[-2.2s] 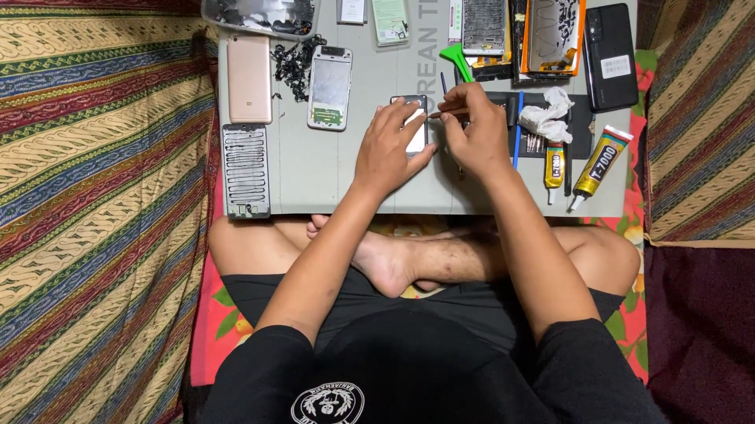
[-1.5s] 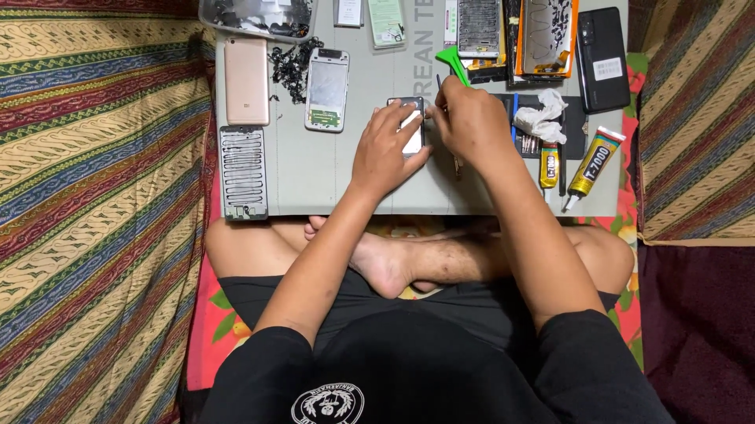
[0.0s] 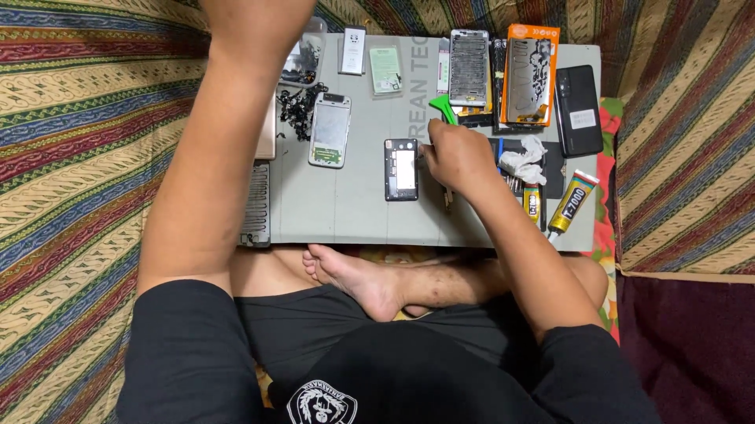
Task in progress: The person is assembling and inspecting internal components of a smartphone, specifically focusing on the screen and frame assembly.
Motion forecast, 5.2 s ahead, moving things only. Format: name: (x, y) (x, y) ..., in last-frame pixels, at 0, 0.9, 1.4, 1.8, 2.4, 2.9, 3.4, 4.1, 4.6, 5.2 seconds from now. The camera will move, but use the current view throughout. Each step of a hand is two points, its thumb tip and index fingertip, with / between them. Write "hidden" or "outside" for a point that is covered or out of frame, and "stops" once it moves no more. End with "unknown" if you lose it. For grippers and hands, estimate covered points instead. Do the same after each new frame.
left hand: outside/(172, 10) (160, 47)/(133, 61) unknown

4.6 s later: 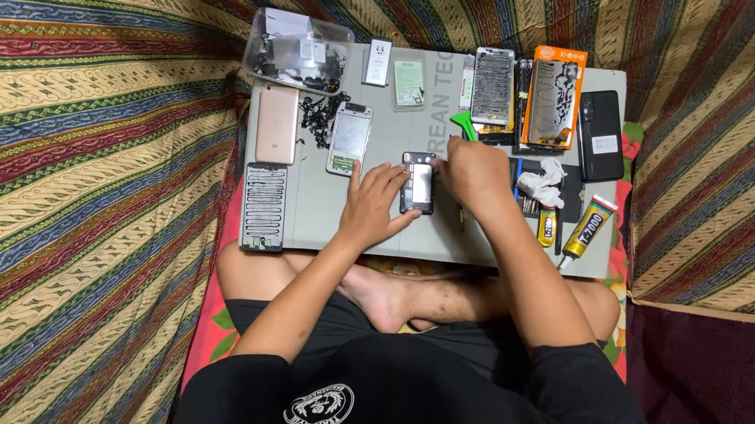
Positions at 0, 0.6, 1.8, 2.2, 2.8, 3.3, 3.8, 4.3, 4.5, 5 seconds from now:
right hand: (443, 167)/(458, 162) (445, 169)/(443, 168) (446, 176)/(446, 172) (448, 177)/(446, 171) (445, 173)/(443, 172) (446, 171)/(443, 163) (437, 165)/(441, 154) (437, 170)/(437, 163) (437, 168)/(440, 155) (437, 168)/(440, 153)

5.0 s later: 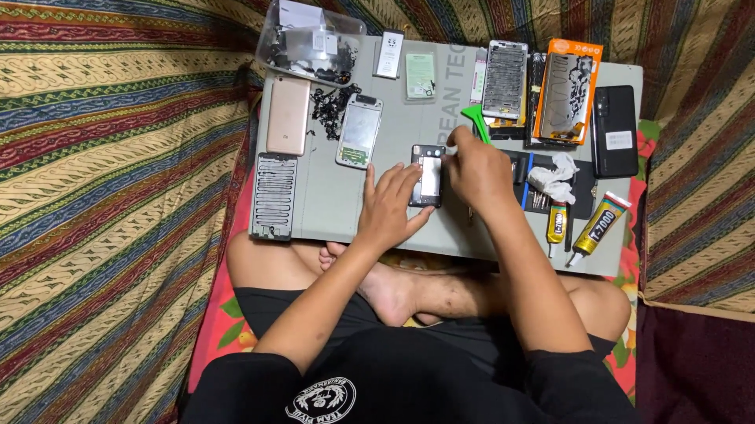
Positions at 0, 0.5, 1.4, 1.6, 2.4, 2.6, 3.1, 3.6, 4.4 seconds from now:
copper precision screwdriver: (452, 150) (448, 149) (445, 148) (454, 146) (476, 161) (481, 162) (468, 171) (466, 173) (451, 180)
left hand: (432, 207)/(421, 171) (433, 206)/(422, 173) (431, 204)/(422, 175) (431, 204)/(423, 177) (431, 207)/(426, 189) stops
right hand: (450, 161)/(453, 147) (447, 157)/(453, 146) (439, 153)/(448, 147) (442, 154)/(454, 144) (461, 161)/(471, 144) (468, 163)/(481, 151) (454, 175)/(465, 166) (452, 175)/(463, 167) (450, 188)/(451, 180)

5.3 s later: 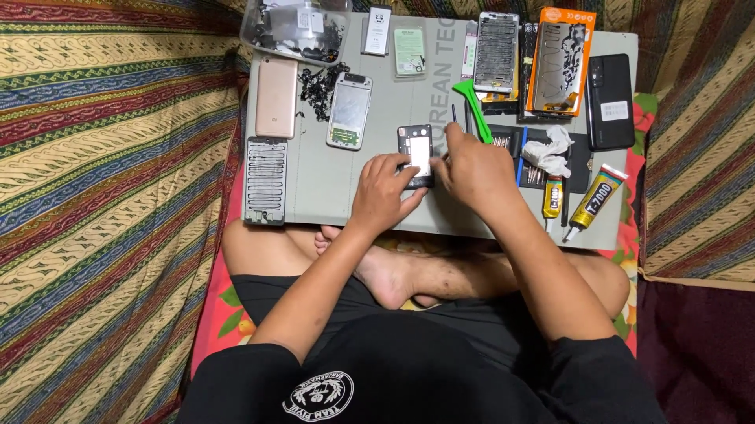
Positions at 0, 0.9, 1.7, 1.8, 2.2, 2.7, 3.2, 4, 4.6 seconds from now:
copper precision screwdriver: (444, 158) (442, 159) (443, 164) (443, 163) (443, 163) (435, 158) (433, 151) (437, 153) (469, 153)
right hand: (434, 158)/(457, 152) (443, 168)/(448, 158) (440, 166)/(456, 160) (443, 169)/(455, 163) (445, 169)/(457, 162) (435, 168)/(445, 154) (440, 167)/(435, 150) (442, 168)/(438, 144) (454, 166)/(462, 139)

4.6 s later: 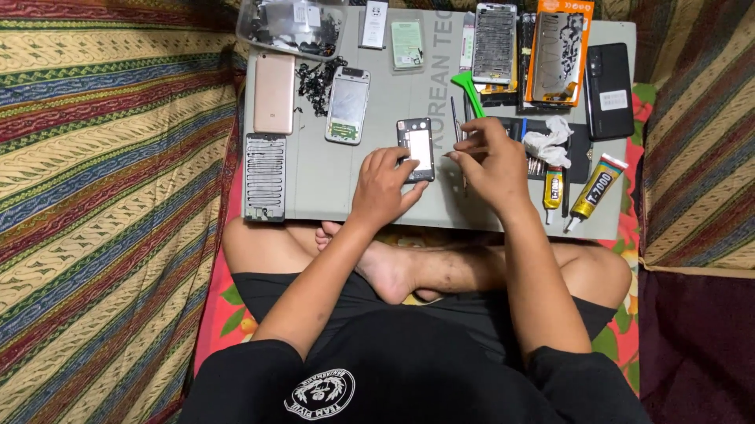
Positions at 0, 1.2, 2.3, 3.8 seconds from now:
copper precision screwdriver: (471, 144) (441, 170) (423, 166) (422, 135)
left hand: (424, 180)/(417, 163) (419, 181)/(417, 163) (413, 185)/(416, 164) (419, 180)/(394, 124)
right hand: (455, 157)/(464, 129) (429, 174)/(439, 153) (428, 176)/(430, 170) (414, 136)/(420, 138)

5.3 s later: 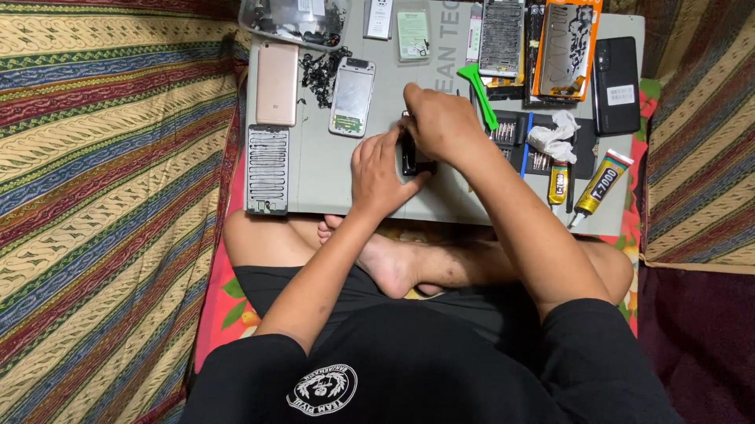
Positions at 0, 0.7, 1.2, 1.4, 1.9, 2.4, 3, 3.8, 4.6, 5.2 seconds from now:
small black phone with exposed back and white label: (416, 143) (414, 143) (414, 144) (415, 143) (414, 143) (414, 144) (413, 143) (413, 145) (403, 152) (417, 140)
copper precision screwdriver: (410, 118) (407, 118) (407, 119) (408, 118) (408, 118) (406, 118) (409, 117) (400, 113) (400, 115) (486, 193)
left hand: (428, 175)/(398, 127) (430, 176)/(398, 127) (428, 176)/(398, 127) (428, 176)/(397, 128) (428, 175)/(397, 130) (430, 175)/(397, 130) (425, 176)/(395, 122) (428, 174)/(390, 122) (424, 173)/(389, 120) (427, 175)/(416, 153)
right hand: (409, 118)/(419, 107) (413, 121)/(414, 115) (414, 121)/(423, 120) (412, 122)/(420, 116) (407, 124)/(422, 117) (411, 121)/(420, 122) (418, 123)/(425, 116) (413, 115)/(405, 108) (403, 118)/(408, 111) (484, 197)/(506, 181)

